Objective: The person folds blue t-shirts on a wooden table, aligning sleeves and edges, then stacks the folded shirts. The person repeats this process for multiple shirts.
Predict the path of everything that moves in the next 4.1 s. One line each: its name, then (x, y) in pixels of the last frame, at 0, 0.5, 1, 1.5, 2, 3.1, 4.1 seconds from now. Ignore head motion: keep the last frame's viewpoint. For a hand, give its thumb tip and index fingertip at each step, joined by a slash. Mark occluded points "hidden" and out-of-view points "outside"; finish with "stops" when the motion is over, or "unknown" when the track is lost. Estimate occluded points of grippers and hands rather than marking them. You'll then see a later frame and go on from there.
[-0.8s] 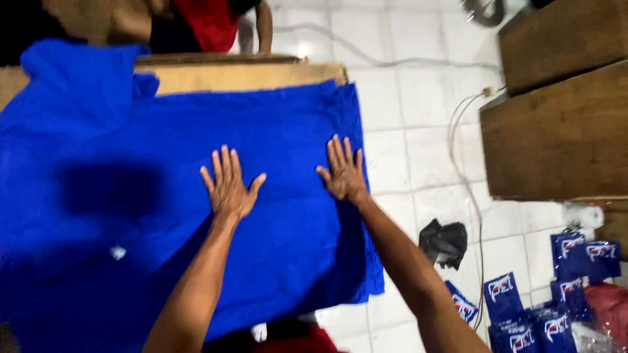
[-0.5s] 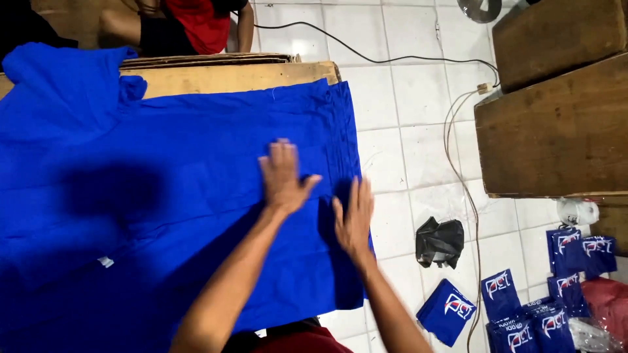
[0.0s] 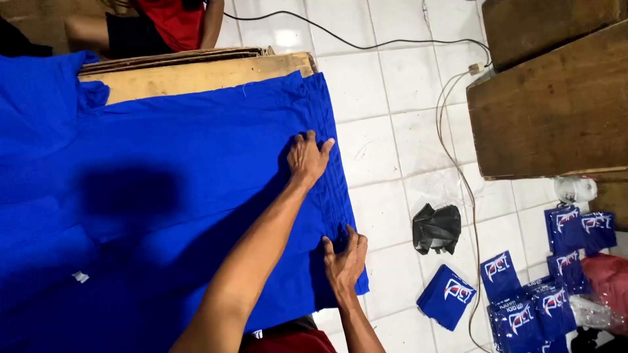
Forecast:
blue t-shirt: (186, 226) (182, 225) (164, 225) (164, 223) (153, 228) (44, 298) (37, 285)
left hand: (331, 140)/(313, 136) (305, 141)/(289, 146) (263, 158)/(259, 139) (250, 155)/(276, 150) (284, 173)/(266, 141) (59, 349)/(51, 342) outside
right hand: (326, 239)/(348, 225) (322, 246)/(326, 238) (277, 261)/(268, 236) (268, 261)/(262, 235) (255, 267)/(263, 235) (20, 201)/(14, 196) outside

